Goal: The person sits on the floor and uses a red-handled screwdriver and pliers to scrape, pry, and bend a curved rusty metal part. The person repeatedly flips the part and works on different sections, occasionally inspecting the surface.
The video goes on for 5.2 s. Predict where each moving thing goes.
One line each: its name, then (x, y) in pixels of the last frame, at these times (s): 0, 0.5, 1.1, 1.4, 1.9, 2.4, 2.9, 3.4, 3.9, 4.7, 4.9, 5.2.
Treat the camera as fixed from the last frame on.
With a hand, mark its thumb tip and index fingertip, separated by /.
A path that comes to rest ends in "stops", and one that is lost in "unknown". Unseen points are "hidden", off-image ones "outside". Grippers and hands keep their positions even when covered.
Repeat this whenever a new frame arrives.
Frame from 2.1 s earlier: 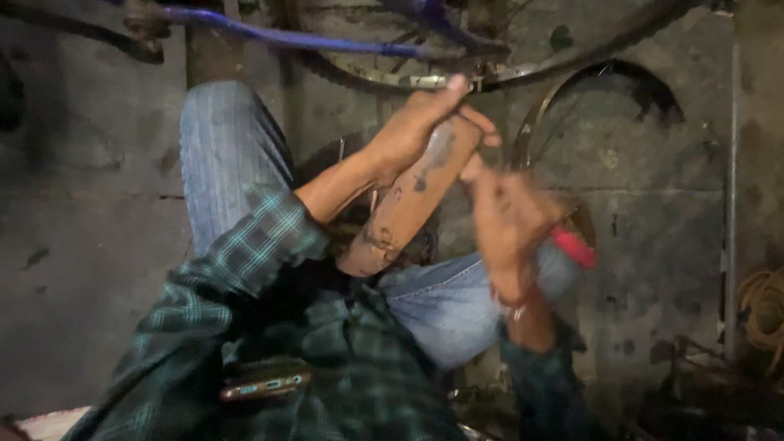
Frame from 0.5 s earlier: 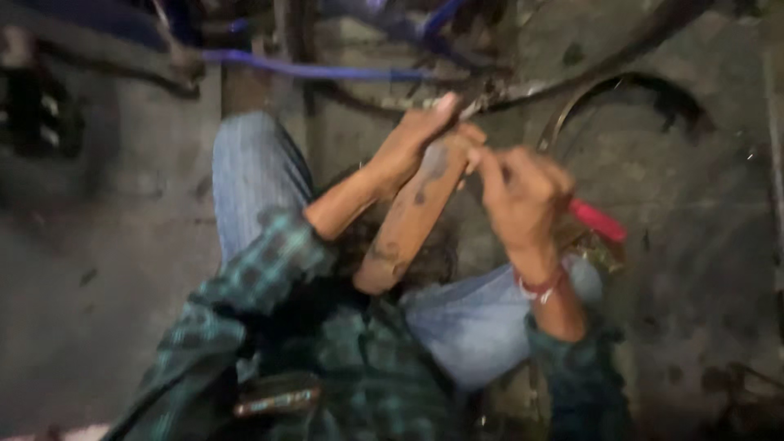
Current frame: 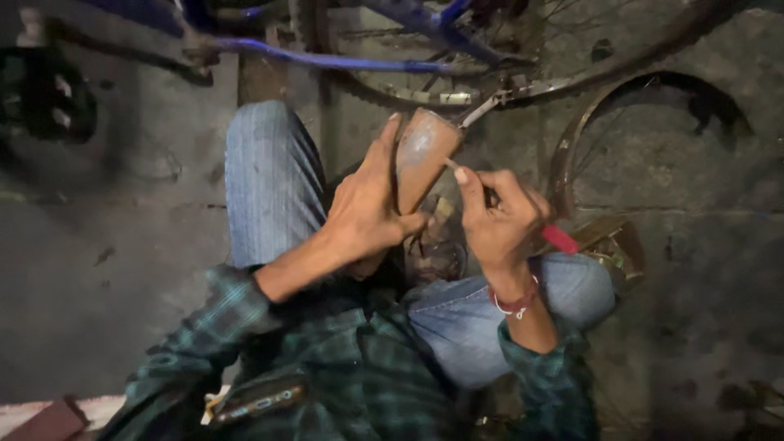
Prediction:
curved rusty metal mudguard: (420, 165) (426, 167) (420, 172) (423, 166) (424, 166) (416, 155) (422, 154) (431, 158) (427, 203) (398, 214) (398, 214) (407, 213)
red-handled screwdriver: (543, 230) (541, 238) (537, 239) (534, 240) (584, 194) (554, 182) (555, 191) (550, 241) (526, 292) (464, 314) (500, 287) (517, 278)
left hand: (419, 222)/(384, 123) (421, 208)/(406, 122) (425, 208)/(399, 121) (423, 205)/(399, 119) (423, 215)/(400, 127) (420, 200)/(393, 121) (424, 202)/(400, 117) (447, 203)/(418, 125) (433, 111)/(503, 98) (397, 99)/(485, 120) (383, 102)/(467, 133) (416, 101)/(478, 149)
right hand: (456, 173)/(473, 185) (452, 167)/(471, 185) (443, 178)/(473, 205) (450, 173)/(473, 196) (486, 135)/(504, 164) (466, 155)/(465, 167) (473, 138)/(469, 150) (489, 179)/(496, 185) (439, 232)/(454, 238) (388, 242)/(404, 260) (391, 230)/(416, 256) (405, 229)/(431, 256)

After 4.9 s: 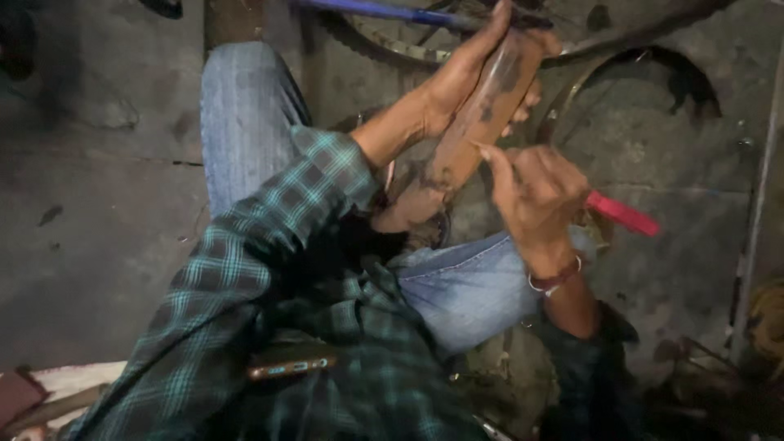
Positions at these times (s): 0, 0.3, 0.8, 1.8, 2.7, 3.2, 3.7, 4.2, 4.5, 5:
curved rusty metal mudguard: (469, 141) (474, 141) (478, 155) (472, 155) (471, 167) (465, 185) (463, 191) (463, 180) (454, 178) (457, 198)
red-handled screwdriver: (589, 198) (615, 185) (616, 199) (600, 202) (636, 174) (623, 194) (609, 193) (754, 190) (647, 195) (626, 196)
left hand: (487, 15)/(553, 60) (518, 19)/(559, 78) (538, 31)/(569, 81) (520, 42)/(559, 87) (508, 58)/(556, 108) (516, 77)/(562, 120) (513, 79)/(557, 121) (497, 62)/(565, 123) (495, 63)/(558, 118) (503, 86)/(555, 129)
right hand: (471, 152)/(495, 178) (489, 150)/(513, 177) (493, 156)/(515, 170) (487, 163)/(502, 184) (510, 146)/(538, 174) (507, 161)/(535, 182) (511, 165)/(540, 193) (647, 92)/(653, 115) (538, 144)/(565, 172) (506, 157)/(540, 177)

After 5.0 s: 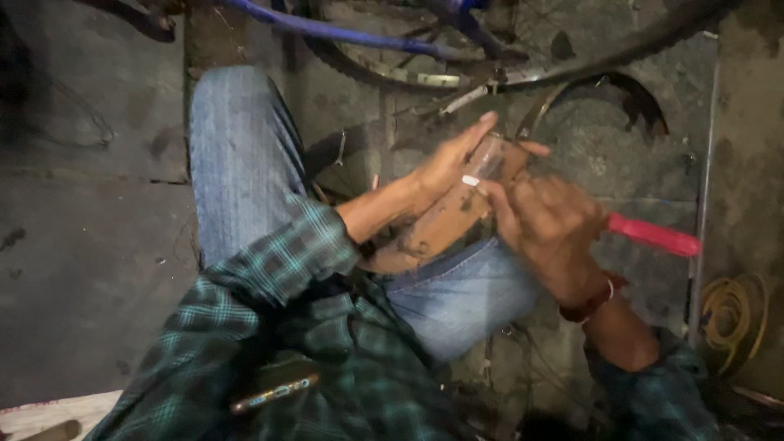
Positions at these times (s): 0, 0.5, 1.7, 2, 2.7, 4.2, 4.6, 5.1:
curved rusty metal mudguard: (447, 219) (448, 230) (426, 156) (423, 163) (386, 108) (402, 138) (392, 126) (361, 110)
red-handled screwdriver: (609, 222) (605, 219) (555, 194) (531, 199) (433, 166) (533, 110) (391, 170) (439, 187)
left hand: (491, 113)/(541, 154) (490, 131)/(529, 165) (466, 37)/(524, 78) (459, 40)/(517, 79) (294, 14)/outside (330, 195)/(330, 135) (335, 194)/(329, 151) (357, 195)/(315, 137)
right hand: (495, 181)/(528, 202) (517, 199)/(527, 204) (463, 146)/(481, 172) (451, 167)/(466, 188) (436, 178)/(435, 176) (453, 154)/(441, 109) (397, 151)/(395, 135) (373, 167)/(369, 166)

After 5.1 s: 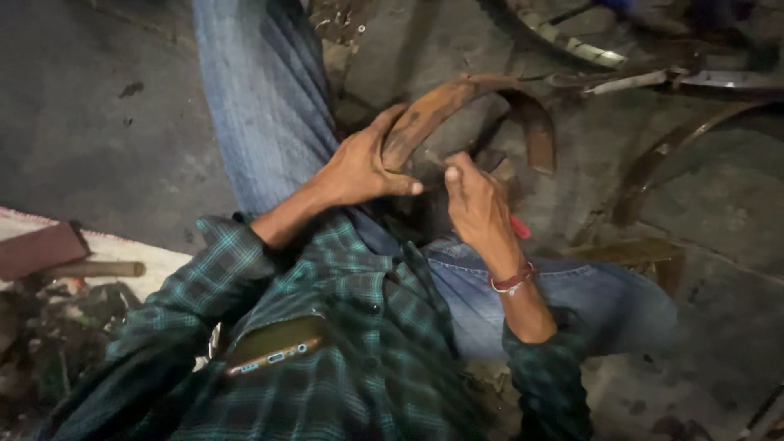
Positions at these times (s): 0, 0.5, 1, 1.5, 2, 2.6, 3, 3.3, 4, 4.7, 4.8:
curved rusty metal mudguard: (463, 93) (449, 115) (462, 115) (481, 115) (480, 109) (484, 100) (483, 104) (476, 107) (471, 105) (469, 119) (477, 109)
red-handled screwdriver: (512, 222) (507, 238) (442, 176) (454, 177) (459, 209) (443, 235) (537, 218) (484, 247) (509, 227) (480, 244) (529, 212)
left hand: (415, 194)/(400, 105) (400, 154)/(400, 102) (385, 170)/(417, 129) (414, 199)/(408, 116) (408, 169)/(408, 114) (404, 171)/(404, 123) (410, 194)/(410, 128) (415, 201)/(409, 120) (406, 179)/(409, 124) (406, 177)/(407, 118) (403, 188)/(405, 131)
right hand: (447, 168)/(446, 161) (443, 145)/(445, 163) (468, 127)/(467, 136) (470, 131)/(473, 139) (474, 166)/(482, 158) (520, 221)/(490, 184) (569, 203)/(534, 185) (440, 182)/(439, 187) (448, 165)/(456, 182) (438, 155)/(442, 170) (461, 141)/(463, 166)

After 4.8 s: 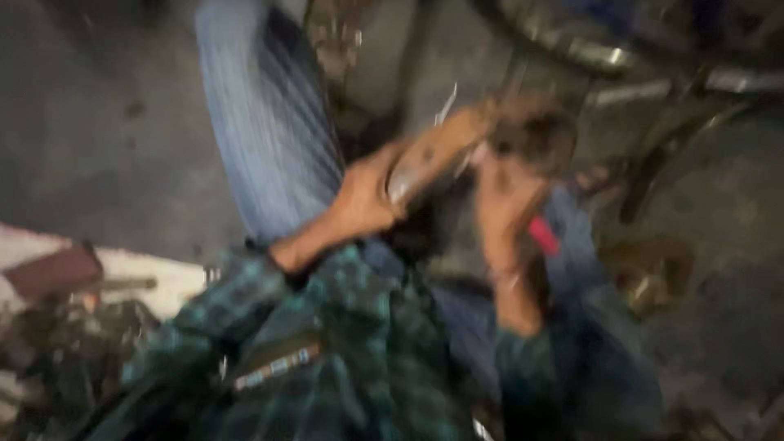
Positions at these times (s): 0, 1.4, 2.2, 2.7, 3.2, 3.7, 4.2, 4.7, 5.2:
curved rusty metal mudguard: (478, 120) (478, 129) (476, 120) (480, 113) (480, 112) (482, 113) (493, 106) (495, 105) (488, 109)
red-handled screwdriver: (534, 224) (479, 254) (481, 248) (492, 235) (502, 231) (507, 227) (541, 228) (494, 221) (478, 247)
left hand: (407, 201)/(407, 145) (412, 189)/(410, 128) (412, 187)/(405, 126) (411, 183)/(401, 106) (422, 183)/(404, 97) (422, 168)/(407, 88) (426, 199)/(432, 119) (412, 182)/(427, 131) (411, 180)/(423, 126)
right hand: (462, 156)/(466, 179) (414, 202)/(429, 215) (420, 190)/(433, 201) (419, 193)/(425, 202) (423, 185)/(436, 197) (430, 177)/(446, 195) (513, 133)/(512, 155) (437, 179)/(447, 202) (427, 183)/(439, 201)

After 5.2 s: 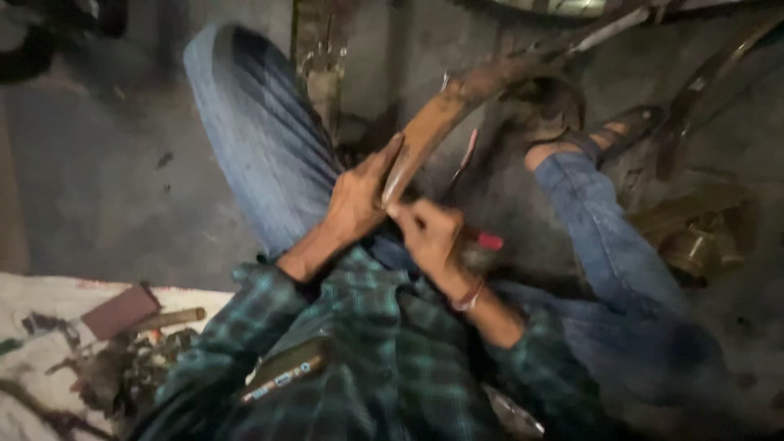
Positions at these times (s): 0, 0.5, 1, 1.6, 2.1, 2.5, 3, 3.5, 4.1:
red-handled screwdriver: (475, 238) (516, 186) (511, 211) (502, 206) (499, 227) (518, 201) (473, 244) (495, 213) (484, 235)
left hand: (399, 182)/(395, 127) (399, 194)/(400, 137) (398, 180)/(396, 129) (401, 178)/(397, 123) (402, 171)/(395, 119) (400, 182)/(390, 128) (403, 177)/(386, 115) (402, 171)/(393, 121) (401, 175)/(393, 123)
right hand: (410, 182)/(427, 198) (456, 130)/(465, 157) (453, 140)/(461, 165) (434, 153)/(454, 173) (426, 170)/(443, 185) (440, 156)/(452, 173) (397, 205)/(421, 213) (415, 192)/(432, 204) (414, 189)/(430, 200)

